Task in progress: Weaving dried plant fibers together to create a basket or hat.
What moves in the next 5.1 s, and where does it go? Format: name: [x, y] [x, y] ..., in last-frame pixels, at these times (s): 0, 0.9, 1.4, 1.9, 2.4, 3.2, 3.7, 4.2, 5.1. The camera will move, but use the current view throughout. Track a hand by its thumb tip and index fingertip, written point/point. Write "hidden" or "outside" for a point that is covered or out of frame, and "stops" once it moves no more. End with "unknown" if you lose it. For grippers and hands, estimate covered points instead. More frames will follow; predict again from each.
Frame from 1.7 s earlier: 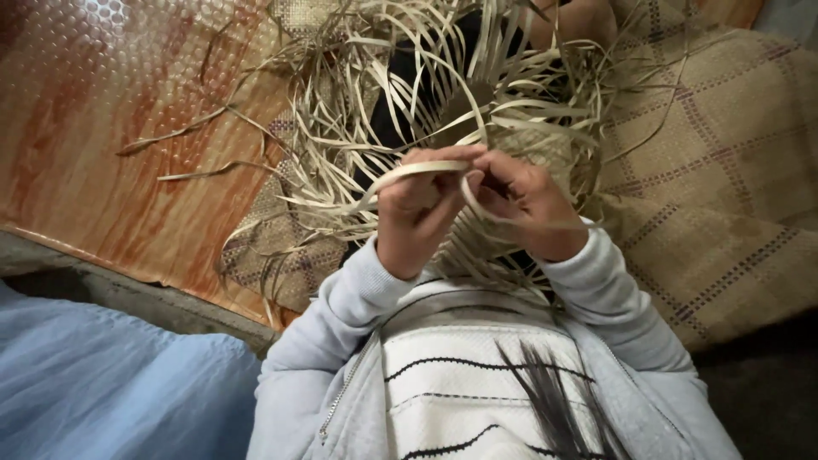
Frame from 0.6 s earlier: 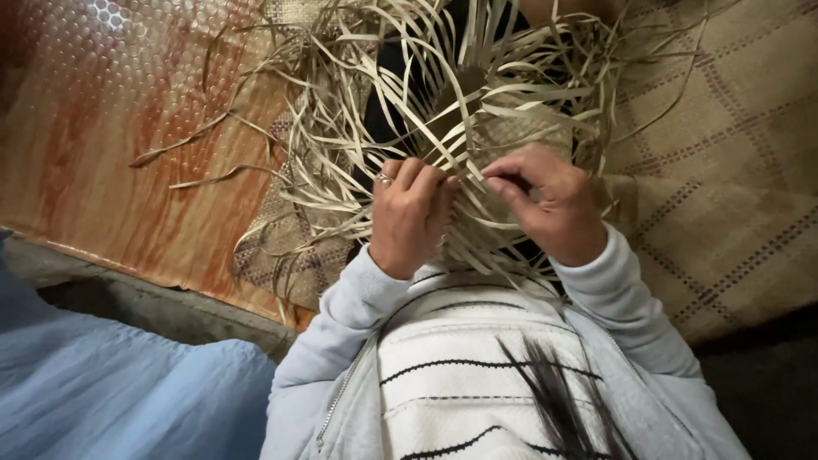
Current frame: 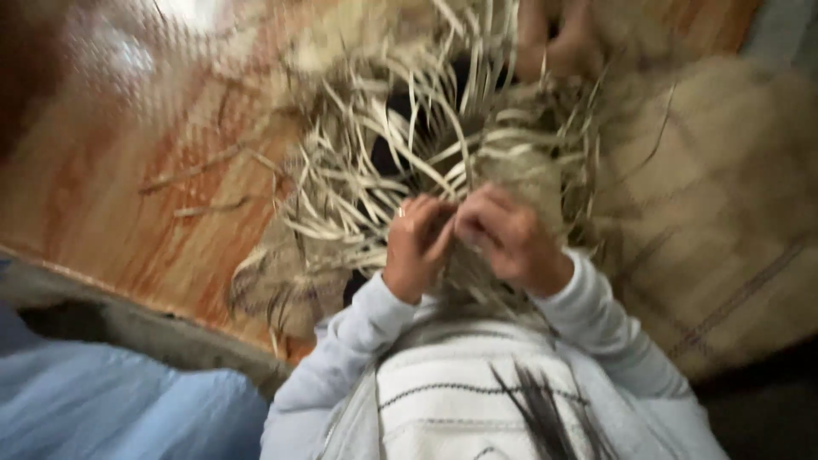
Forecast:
partly woven straw basket with loose strands: [470, 194] [473, 210] [468, 203] [465, 209] [464, 210] [468, 210] [467, 212] [458, 202] [466, 207]
left hand: [460, 220]/[457, 209] [457, 226]/[465, 229] [469, 226]/[468, 225] [468, 225]/[462, 225] [475, 231]/[469, 228] [467, 221]/[462, 221] [433, 221]/[433, 232] [223, 255]/[238, 230] [457, 211]/[459, 220]
right hand: [460, 215]/[461, 218] [471, 240]/[478, 246] [509, 216]/[514, 208] [483, 225]/[484, 232] [512, 151]/[513, 163] [481, 238]/[496, 235] [480, 277]/[461, 266] [467, 246]/[479, 250] [465, 185]/[469, 188]

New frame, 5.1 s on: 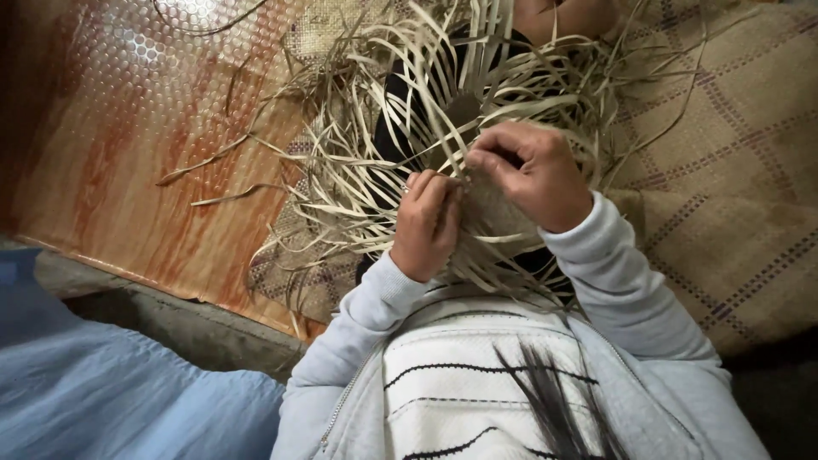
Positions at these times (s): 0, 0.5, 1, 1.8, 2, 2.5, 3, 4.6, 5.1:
partly woven straw basket with loose strands: [469, 181] [465, 178] [462, 176] [454, 180] [455, 180] [452, 178] [453, 174] [455, 182] [449, 185]
left hand: [459, 187]/[462, 197] [450, 191]/[457, 195] [456, 202]/[456, 197] [451, 185]/[457, 191] [455, 187]/[455, 188] [452, 181]/[442, 188] [449, 183]/[441, 186] [441, 180]/[444, 200] [440, 187]/[436, 200]
right hand: [467, 158]/[471, 161] [464, 163]/[470, 169] [473, 225]/[483, 231] [459, 174]/[454, 171] [452, 172]/[450, 166] [447, 213]/[438, 206] [471, 229]/[483, 231] [533, 305]/[536, 287] [712, 310]/[736, 283]

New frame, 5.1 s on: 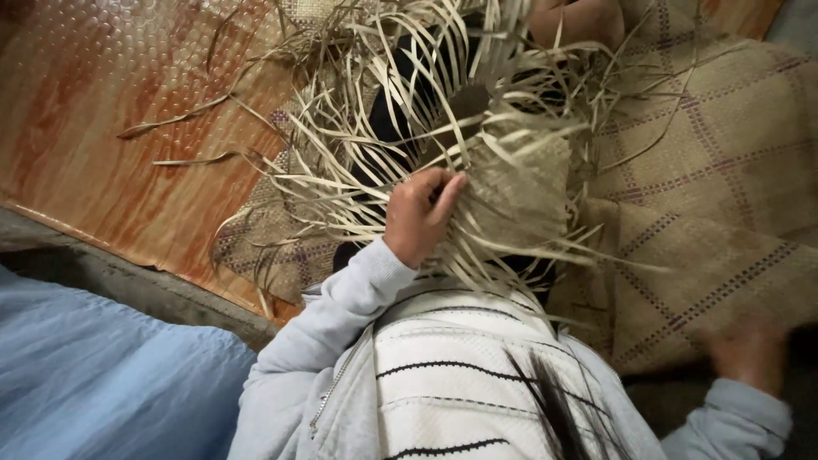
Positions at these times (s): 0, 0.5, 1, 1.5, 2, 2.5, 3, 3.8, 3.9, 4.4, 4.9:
partly woven straw basket with loose strands: [469, 175] [476, 178] [490, 172] [505, 170] [499, 164] [500, 167] [483, 164] [480, 175] [479, 177] [479, 174] [489, 164]
left hand: [459, 175]/[453, 188] [485, 185]/[474, 177] [480, 194]/[482, 177] [427, 157]/[415, 116] outside [469, 205]/[471, 179] [468, 163]/[455, 139] [480, 191]/[486, 196] [481, 199]/[485, 204] [475, 185]/[477, 187] [487, 185]/[477, 185]
right hand: [685, 335]/[710, 313] [497, 202]/[488, 187] [482, 192]/[474, 180] [428, 280]/[414, 281] [517, 237]/[518, 207] [533, 216]/[522, 204] [518, 197]/[511, 191] [461, 140]/[463, 135] [458, 124]/[455, 122] [490, 73]/[490, 55] [500, 156]/[498, 170]

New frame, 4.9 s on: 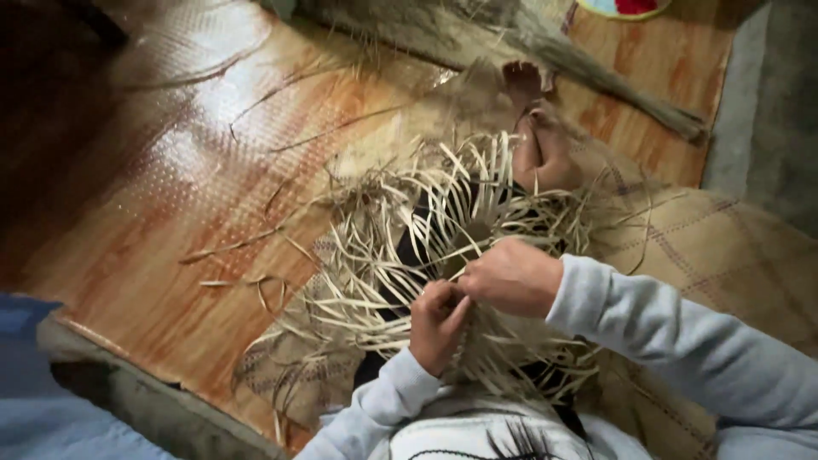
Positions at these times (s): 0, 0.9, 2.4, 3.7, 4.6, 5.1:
right hand: [481, 278]/[480, 288] [446, 211]/[434, 222] [463, 319]/[466, 315] [477, 294]/[474, 293] [478, 278]/[481, 285] [549, 166]/[579, 184]

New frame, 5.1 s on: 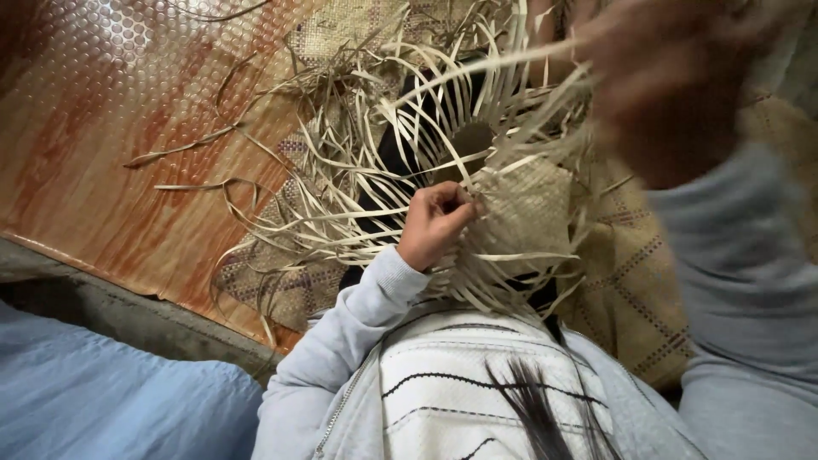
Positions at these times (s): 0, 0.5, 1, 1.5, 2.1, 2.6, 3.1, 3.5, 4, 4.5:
left hand: [479, 211]/[481, 208] [479, 204]/[478, 216] [475, 202]/[476, 207] [479, 196]/[477, 216] [512, 245]/[524, 224] [471, 200]/[464, 196] [440, 210]/[437, 208] [320, 231]/[325, 231] [456, 196]/[447, 195] [457, 202]/[458, 199]

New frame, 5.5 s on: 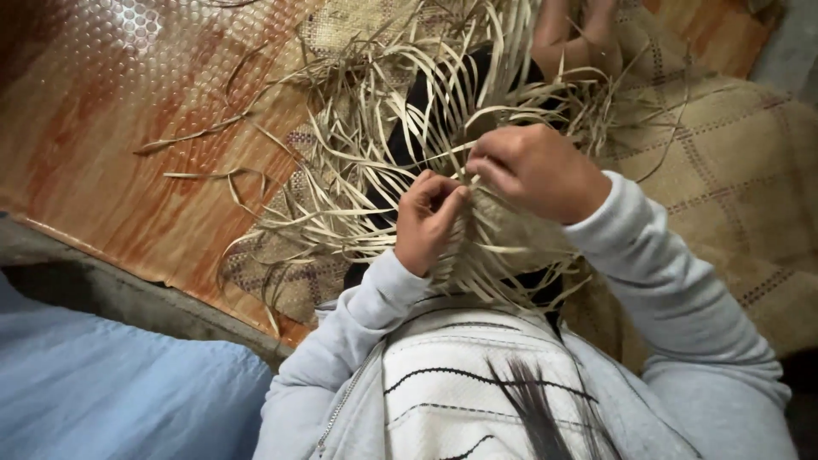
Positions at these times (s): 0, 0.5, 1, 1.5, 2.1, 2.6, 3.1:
left hand: [465, 191]/[465, 201] [466, 192]/[469, 201] [477, 191]/[472, 206] [478, 189]/[467, 209] [471, 198]/[471, 202] [461, 174]/[456, 189] [466, 183]/[448, 193]
right hand: [471, 166]/[481, 154] [462, 198]/[481, 207] [539, 201]/[545, 197] [502, 204]/[512, 205] [497, 57]/[506, 85] [616, 97]/[643, 93] [470, 204]/[463, 200]

